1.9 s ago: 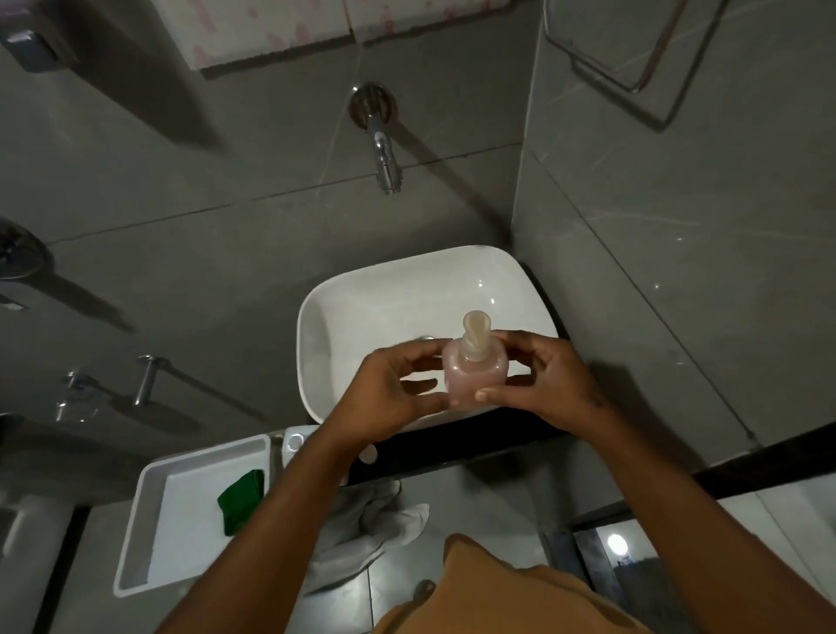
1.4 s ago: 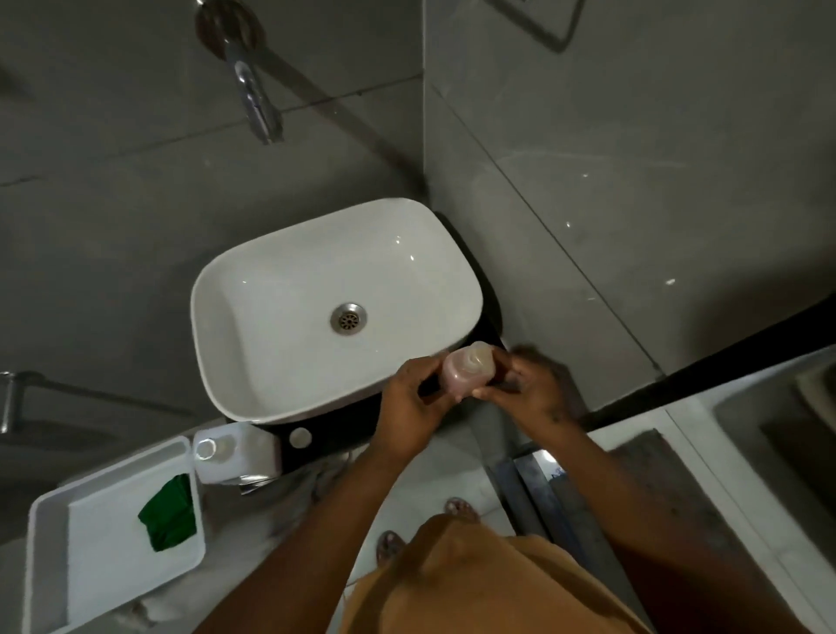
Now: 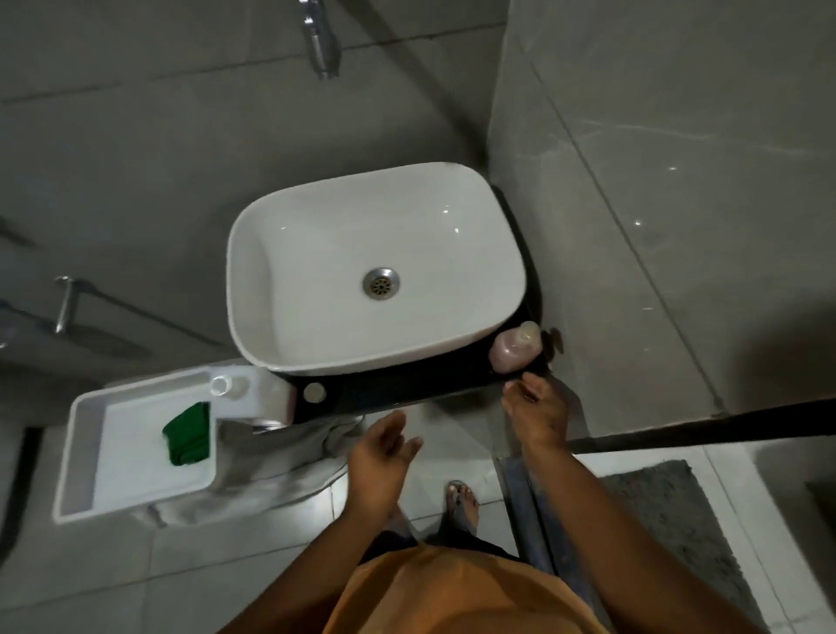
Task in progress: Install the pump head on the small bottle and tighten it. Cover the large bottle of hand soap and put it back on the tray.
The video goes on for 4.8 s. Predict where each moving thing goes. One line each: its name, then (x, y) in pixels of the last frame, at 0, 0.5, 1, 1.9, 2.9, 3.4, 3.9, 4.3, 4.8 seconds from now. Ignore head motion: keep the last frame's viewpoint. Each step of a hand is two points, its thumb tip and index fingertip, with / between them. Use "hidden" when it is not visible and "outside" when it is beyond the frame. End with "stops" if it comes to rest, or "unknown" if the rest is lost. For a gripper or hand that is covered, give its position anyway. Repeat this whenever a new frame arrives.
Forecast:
large white soap bottle: (252, 396) (252, 396) (256, 394) (284, 312) (280, 293) (283, 284) (285, 275) (294, 273) (292, 272)
white screw cap: (315, 392) (315, 392) (311, 396) (287, 236) (217, 217) (237, 199) (238, 194) (239, 183) (238, 192)
left hand: (418, 442)/(405, 417) (258, 439)/(226, 382) (256, 428)/(238, 382) (284, 349)/(246, 284) (281, 325)/(237, 266) (283, 316)/(239, 253) (282, 310)/(240, 248) (290, 306)/(248, 244) (289, 306)/(248, 245)
right hand: (508, 389)/(519, 379) (317, 410)/(329, 391) (302, 406)/(317, 397) (304, 257)/(243, 234) (205, 264)/(222, 233) (203, 242)/(232, 206) (235, 226)/(222, 182) (184, 216)/(283, 179) (194, 211)/(228, 180)

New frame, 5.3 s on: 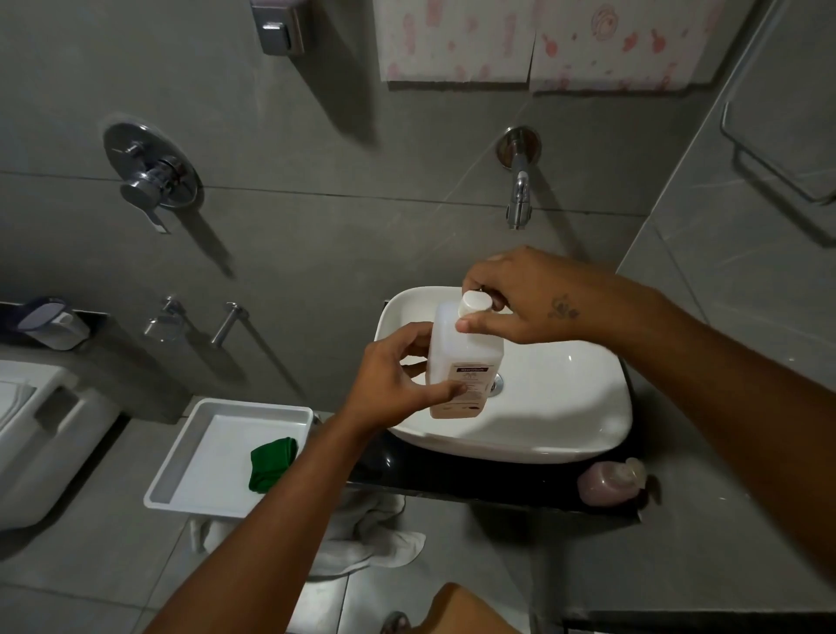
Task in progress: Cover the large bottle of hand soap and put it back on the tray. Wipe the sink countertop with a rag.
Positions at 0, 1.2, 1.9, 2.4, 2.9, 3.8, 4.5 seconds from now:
large white soap bottle: (464, 361) (231, 411) (223, 437) (226, 441) stops
white screw cap: (477, 303) (192, 389) (181, 417) (190, 422) (189, 420) (189, 420) hidden
green rag: (272, 464) (272, 464) (272, 464) (272, 464) (256, 465) (295, 469) (537, 502)
left hand: (459, 382)/(442, 330) (204, 436)/(199, 408) (195, 454)/(195, 434) (200, 454)/(191, 437) (238, 501)/(224, 485) (272, 410)/(271, 383) (407, 395)/(409, 364)
right hand: (460, 322)/(465, 305) (225, 384)/(225, 391) (206, 413)/(205, 416) (213, 416)/(217, 420) (249, 495)/(257, 447) (306, 490)/(282, 444) (536, 527)/(545, 484)

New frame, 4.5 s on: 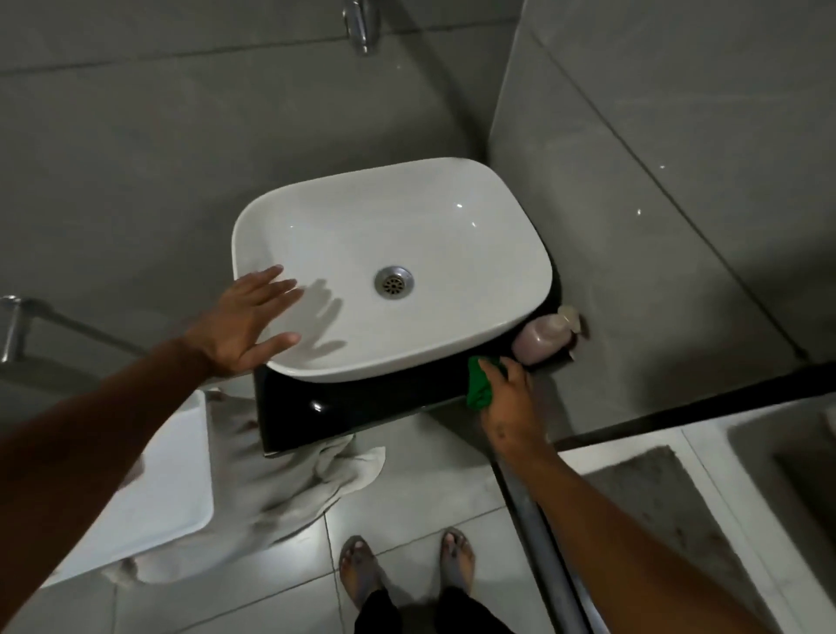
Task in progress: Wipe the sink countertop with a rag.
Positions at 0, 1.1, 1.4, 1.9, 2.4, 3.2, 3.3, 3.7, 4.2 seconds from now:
green rag: (481, 383) (457, 377) (360, 408) (313, 419) (390, 401) (478, 371) (443, 386) (308, 412) (377, 398)
left hand: (302, 330)/(293, 291) (289, 332)/(294, 290) (273, 331)/(280, 289) (269, 329)/(277, 279) (271, 330)/(276, 274) (271, 333)/(276, 277) (272, 332)/(275, 276) (272, 335)/(269, 277) (271, 336)/(259, 287)
right hand: (487, 406)/(484, 362) (458, 409)/(454, 361) (316, 439)/(351, 396) (302, 451)/(295, 420) (369, 419)/(375, 395) (463, 382)/(471, 365) (421, 399)/(428, 377) (293, 451)/(282, 421) (349, 421)/(360, 387)

